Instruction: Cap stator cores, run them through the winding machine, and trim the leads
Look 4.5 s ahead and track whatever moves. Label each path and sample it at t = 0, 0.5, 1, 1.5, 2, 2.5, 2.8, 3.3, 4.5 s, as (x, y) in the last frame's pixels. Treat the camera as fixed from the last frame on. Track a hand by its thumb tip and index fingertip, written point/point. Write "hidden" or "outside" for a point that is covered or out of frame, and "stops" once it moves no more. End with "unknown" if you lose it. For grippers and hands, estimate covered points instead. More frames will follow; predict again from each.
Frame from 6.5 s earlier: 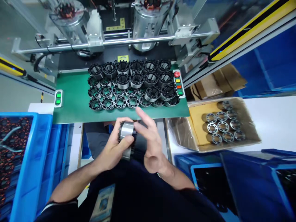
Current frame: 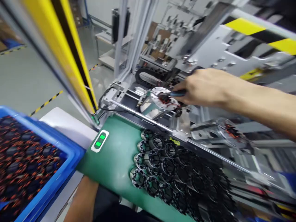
wire cutters with teal handles: (175, 94) (21, 186) (22, 168) stops
copper-wound stator: (164, 98) (164, 98) (164, 98) (170, 94) (173, 78) (123, 134) (117, 134) stops
copper-wound stator: (233, 131) (233, 131) (233, 131) (241, 130) (222, 125) (175, 143) (134, 160) (128, 146) (128, 146)
right hand: (176, 96)/(177, 94) (18, 212)/outside (49, 210)/(40, 187) (235, 144)/(238, 136) (216, 135)/(218, 134) unknown

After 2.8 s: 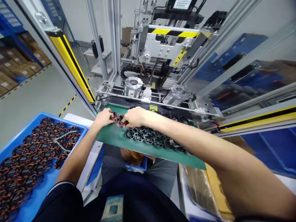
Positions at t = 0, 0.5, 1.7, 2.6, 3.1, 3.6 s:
stator core with black caps: hidden hidden (215, 166) (198, 161) (187, 148) (188, 84)
stator core with black caps: hidden hidden (186, 166) (179, 171) (173, 161) (154, 150)
left hand: (115, 120)/(113, 117) (111, 126)/(110, 117) (188, 178)/(182, 170) (182, 177)/(170, 171) (178, 163)/(164, 162) (155, 150)/(152, 152)
right hand: (127, 127)/(126, 124) (145, 127)/(143, 120) (216, 169)/(209, 154) (196, 164)/(181, 147) (186, 152)/(176, 137) (183, 92)/(186, 80)

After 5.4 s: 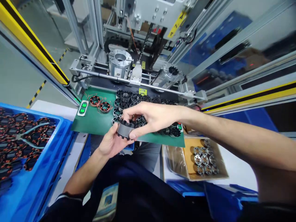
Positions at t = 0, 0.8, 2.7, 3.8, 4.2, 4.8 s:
stator core with black caps: (125, 129) (119, 50) (120, 53) stops
left hand: (119, 119)/(130, 119) (104, 119)/(105, 121) (106, 114)/(107, 108) (101, 119)/(99, 118) (101, 117)/(98, 119) (110, 129)/(109, 129)
right hand: (129, 143)/(129, 129) (118, 65)/(118, 50) (102, 24)/(105, 43) (182, 127)/(185, 125) (182, 133)/(186, 129) (257, 210)/(270, 214)

